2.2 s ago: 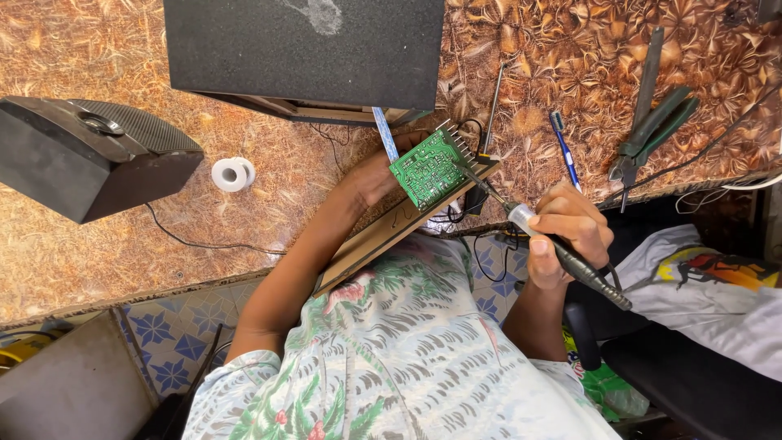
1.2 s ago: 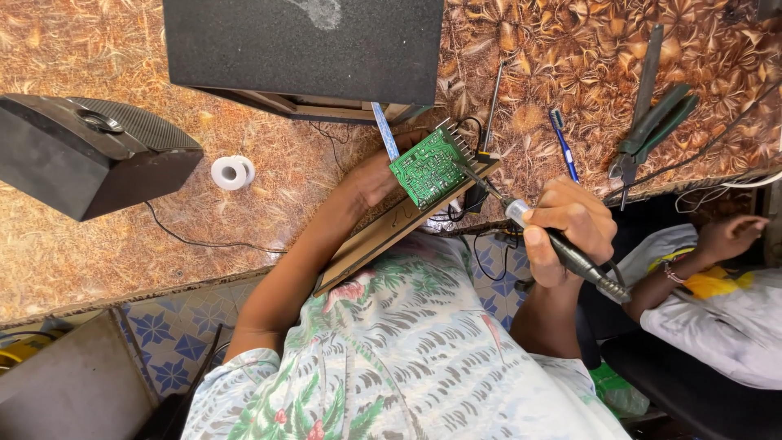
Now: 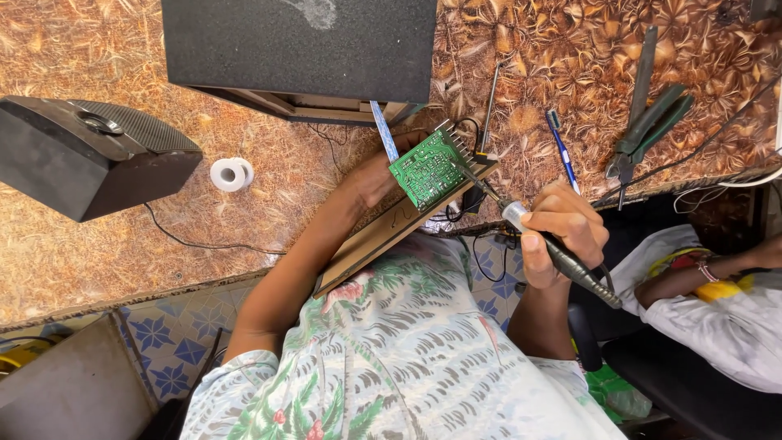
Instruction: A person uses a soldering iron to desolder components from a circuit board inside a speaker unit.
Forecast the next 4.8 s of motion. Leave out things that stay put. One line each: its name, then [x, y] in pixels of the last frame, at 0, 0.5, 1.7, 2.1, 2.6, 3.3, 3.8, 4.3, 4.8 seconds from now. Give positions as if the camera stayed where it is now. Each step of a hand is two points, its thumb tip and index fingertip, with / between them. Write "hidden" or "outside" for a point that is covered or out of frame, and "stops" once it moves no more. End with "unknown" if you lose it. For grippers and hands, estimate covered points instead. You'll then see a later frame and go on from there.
right hand: [526, 236]/[522, 223] [519, 237]/[515, 227] [514, 242]/[512, 226] [510, 244]/[505, 231] [510, 245]/[507, 231] [508, 245]/[505, 228] [506, 241]/[503, 228] [498, 241]/[495, 231] [524, 249]/[521, 228]

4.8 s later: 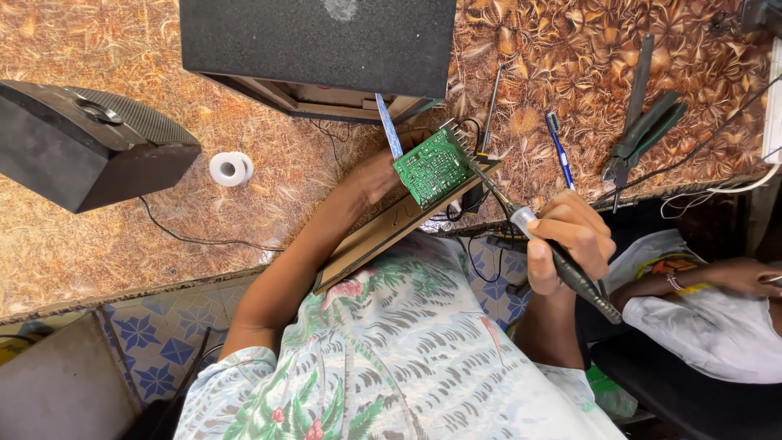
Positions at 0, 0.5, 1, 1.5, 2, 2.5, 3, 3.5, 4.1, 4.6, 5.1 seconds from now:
right hand: [532, 248]/[529, 227] [524, 239]/[520, 224] [502, 252]/[499, 239] [508, 253]/[502, 236] [514, 245]/[510, 230] [517, 236]/[510, 225] [521, 237]/[514, 223] [522, 240]/[520, 225] [517, 241]/[512, 228] [515, 242]/[512, 226] [498, 254]/[494, 240]

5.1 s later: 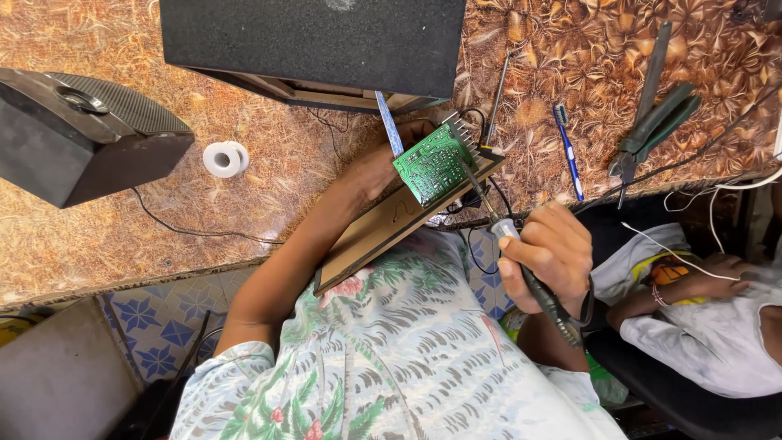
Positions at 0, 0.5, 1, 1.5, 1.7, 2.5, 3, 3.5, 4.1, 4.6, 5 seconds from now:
right hand: [502, 265]/[499, 248] [494, 265]/[492, 251] [509, 263]/[502, 242] [506, 264]/[498, 242] [505, 261]/[498, 241] [516, 255]/[508, 235] [520, 254]/[511, 235] [520, 250]/[510, 236] [538, 251]/[528, 232] [532, 251]/[523, 232] [535, 243]/[523, 229]

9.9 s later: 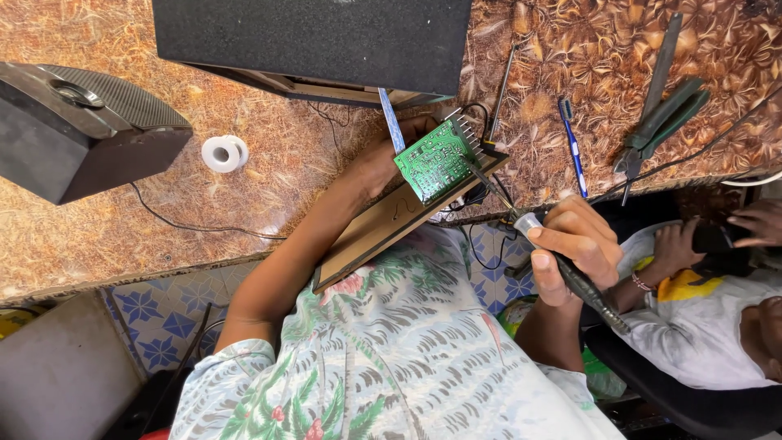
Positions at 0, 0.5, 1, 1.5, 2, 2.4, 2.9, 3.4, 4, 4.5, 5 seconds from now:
left hand: [433, 145]/[443, 146] [433, 146]/[444, 147] [433, 137]/[445, 143] [434, 138]/[444, 147] [424, 134]/[441, 143] [419, 136]/[437, 143] [420, 137]/[437, 142] [421, 137]/[439, 140] [422, 131]/[439, 138] stops
right hand: [536, 257]/[528, 234] [536, 255]/[524, 237] [534, 251]/[524, 235] [541, 250]/[528, 235] [538, 248]/[530, 230] [535, 249]/[530, 231] [535, 246]/[528, 229] [544, 237]/[533, 225] [545, 245]/[538, 229] [540, 244]/[532, 229] [532, 249]/[525, 232]

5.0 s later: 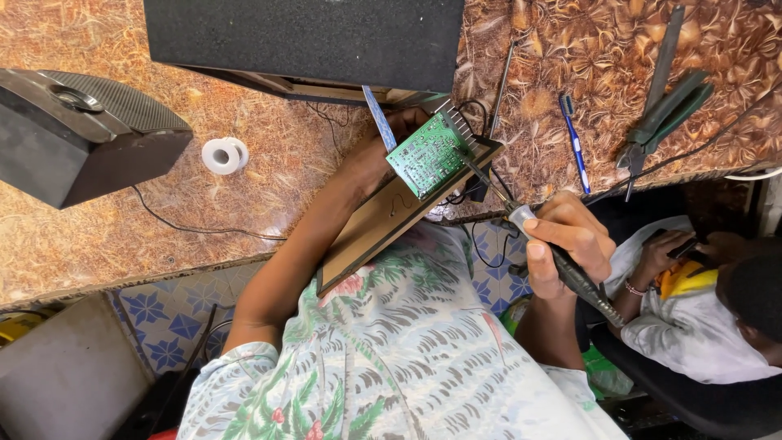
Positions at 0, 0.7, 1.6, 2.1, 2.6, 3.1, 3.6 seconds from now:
right hand: [532, 245]/[525, 228] [530, 246]/[522, 227] [522, 254]/[512, 238] [527, 247]/[514, 235] [527, 250]/[518, 235] [523, 252]/[513, 237] [532, 257]/[525, 244]

